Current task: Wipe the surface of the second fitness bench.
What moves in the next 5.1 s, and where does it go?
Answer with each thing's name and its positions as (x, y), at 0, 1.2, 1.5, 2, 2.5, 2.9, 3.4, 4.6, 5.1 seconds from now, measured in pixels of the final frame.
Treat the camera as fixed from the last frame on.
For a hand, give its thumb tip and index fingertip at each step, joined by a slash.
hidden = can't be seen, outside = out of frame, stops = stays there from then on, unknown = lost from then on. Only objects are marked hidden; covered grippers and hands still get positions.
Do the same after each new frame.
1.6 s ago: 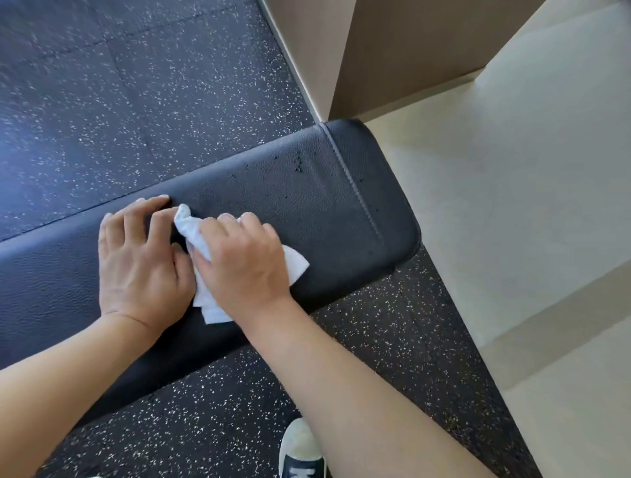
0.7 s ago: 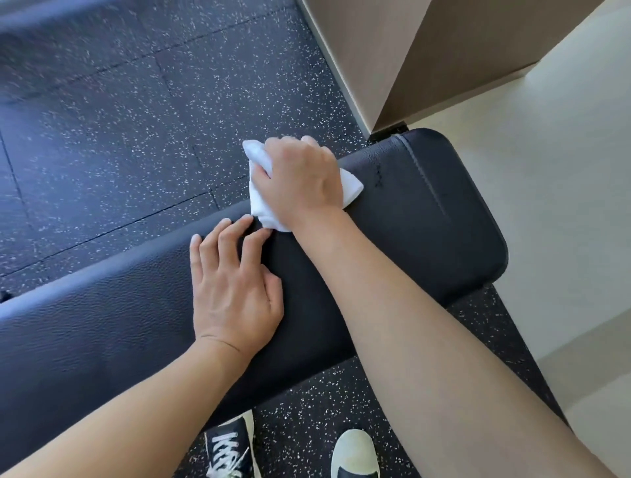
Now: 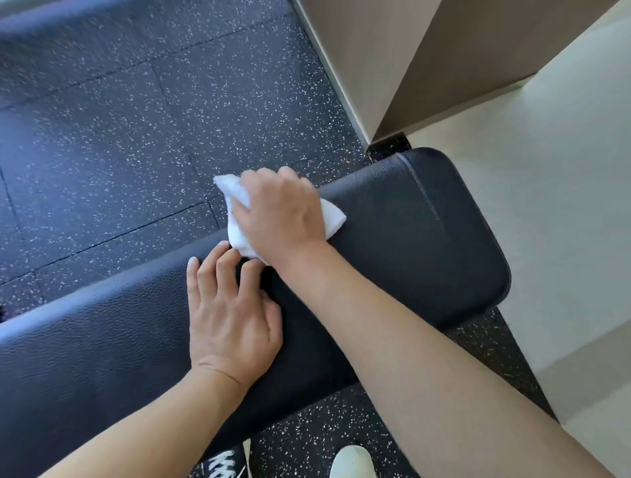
white cleaning cloth: (266, 217) (364, 185) (293, 237) (309, 191) (424, 257) (427, 210) (463, 250) (471, 200) (481, 229)
left hand: (260, 294)/(254, 266) (262, 294)/(260, 256) (260, 296)/(258, 261) (260, 295)/(258, 257) (265, 298)/(258, 256) (272, 314)/(316, 261) (382, 189)/(367, 164) (381, 197)/(365, 169) (383, 193)/(364, 168)
right hand: (242, 189)/(253, 194) (342, 154)/(356, 164) (269, 211)/(287, 216) (281, 157)/(294, 164) (402, 226)/(419, 236) (419, 180)/(432, 192) (463, 215)/(475, 230) (469, 169)/(469, 196) (487, 198)/(497, 226)

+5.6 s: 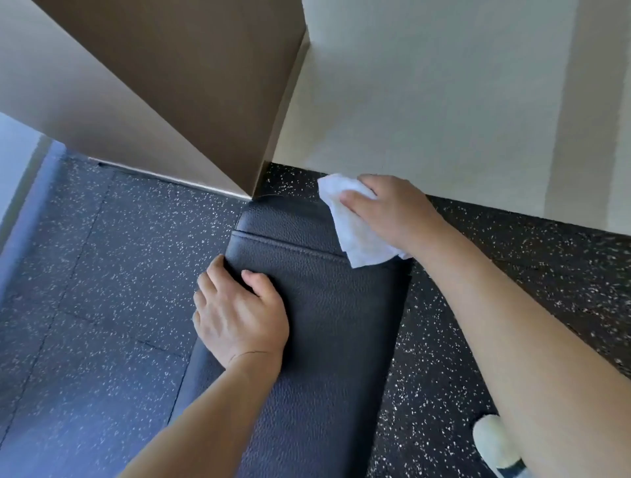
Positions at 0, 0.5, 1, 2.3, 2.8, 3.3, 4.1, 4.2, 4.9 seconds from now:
white cleaning cloth: (359, 223) (374, 276) (354, 442) outside outside outside outside outside outside
left hand: (247, 274)/(223, 262) (259, 318)/(247, 275) (269, 418)/(262, 359) (268, 417)/(261, 361) (269, 423)/(260, 366) outside outside outside outside
right hand: (348, 193)/(373, 210) (388, 248)/(403, 268) (371, 418)/(377, 441) outside (368, 477)/outside outside outside outside outside

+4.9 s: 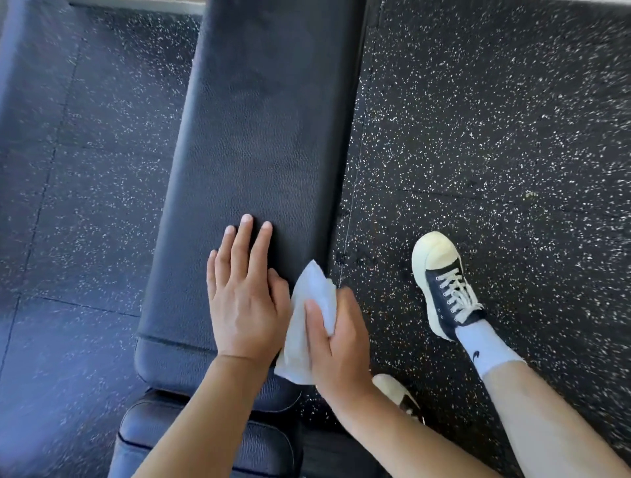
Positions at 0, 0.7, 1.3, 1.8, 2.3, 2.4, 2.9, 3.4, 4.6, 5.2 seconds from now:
white cleaning cloth: (309, 325) (186, 334) (163, 270) (160, 259) (154, 296) (162, 249) (155, 272) (170, 243) (214, 22) outside
left hand: (267, 274)/(261, 226) (166, 387)/(131, 370) (164, 392)/(147, 381) (168, 391)/(149, 381) (151, 396)/(148, 384) (142, 387)/(144, 376) (130, 340)/(146, 330) (156, 289)/(166, 285) (178, 121)/(201, 139) (198, 26)/(218, 44)
right hand: (315, 300)/(324, 315) (165, 328)/(168, 321) (137, 272)/(143, 260) (130, 265)/(153, 249) (131, 303)/(142, 285) (142, 256)/(155, 240) (133, 283)/(144, 261) (140, 257)/(154, 243) (186, 35)/(208, 20) outside

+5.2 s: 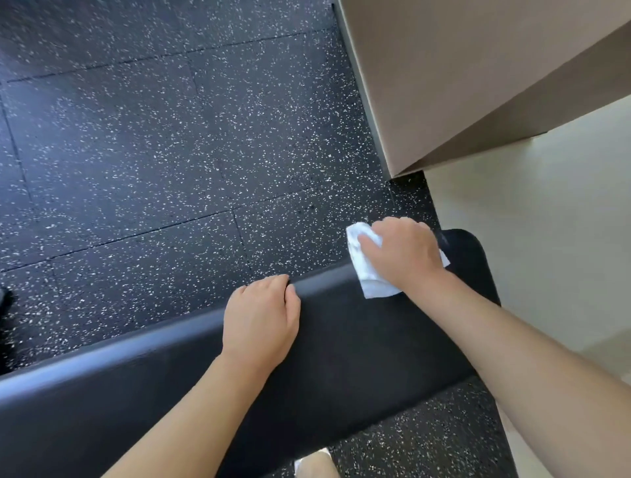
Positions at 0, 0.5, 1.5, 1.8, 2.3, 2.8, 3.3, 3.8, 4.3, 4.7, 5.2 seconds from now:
white cleaning cloth: (382, 260) (400, 258) (423, 280) (418, 318) (437, 229) (387, 327) (338, 344) (386, 325) (254, 345) (373, 314) (267, 350)
left hand: (284, 286)/(283, 299) (320, 278)/(317, 276) (320, 277)/(317, 273) (323, 276)/(317, 272) (318, 276)/(314, 271) (318, 277)/(314, 272) (318, 276)/(317, 280) (188, 357)/(187, 312) stops
right hand: (369, 232)/(380, 249) (391, 230)/(404, 243) (417, 255)/(429, 258) (419, 293)/(420, 298) (440, 209)/(446, 219) (371, 309)/(382, 308) (337, 316)/(341, 333) (394, 304)/(395, 317) (250, 318)/(263, 324) (373, 293)/(381, 309) (255, 325)/(269, 323)

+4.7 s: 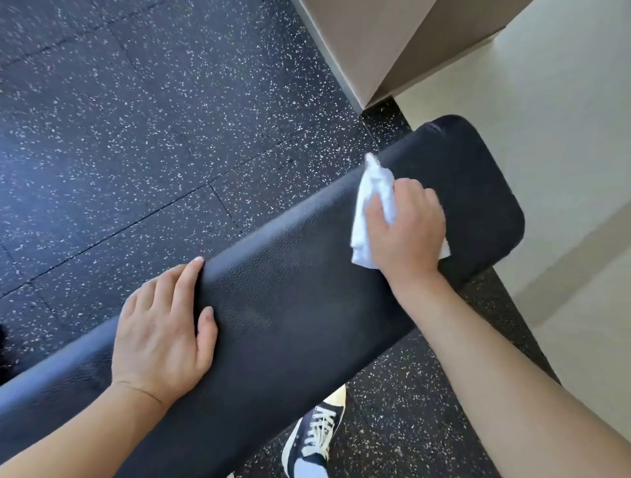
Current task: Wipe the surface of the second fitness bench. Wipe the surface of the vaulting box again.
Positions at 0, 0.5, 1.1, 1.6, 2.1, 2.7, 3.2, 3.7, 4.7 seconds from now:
white cleaning cloth: (385, 217) (285, 277) (322, 278) (350, 311) hidden hidden hidden hidden hidden
left hand: (207, 306)/(190, 261) (207, 307)/(191, 262) (207, 308)/(191, 264) (152, 318)/(139, 238) unknown
right hand: (380, 195)/(392, 209) (265, 253)/(279, 251) (310, 257)/(325, 263) (359, 295)/(375, 309) unknown

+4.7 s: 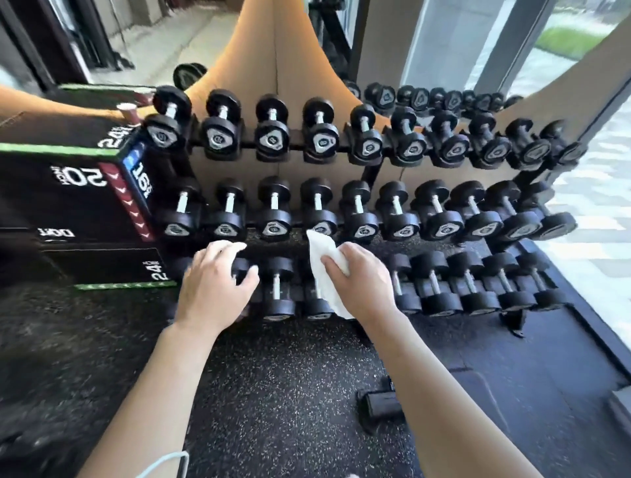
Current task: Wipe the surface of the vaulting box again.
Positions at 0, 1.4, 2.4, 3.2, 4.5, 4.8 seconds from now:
white cleaning cloth: (329, 273) (48, 173) (7, 124) (8, 106) (66, 134) (78, 133)
left hand: (255, 268)/(243, 247) outside outside outside (56, 134)/(64, 134) (58, 133)/(67, 136)
right hand: (327, 256)/(345, 270) (40, 161)/(61, 167) (4, 117)/(15, 120) (10, 101)/(14, 104) (76, 128)/(78, 128) (94, 129)/(95, 124)

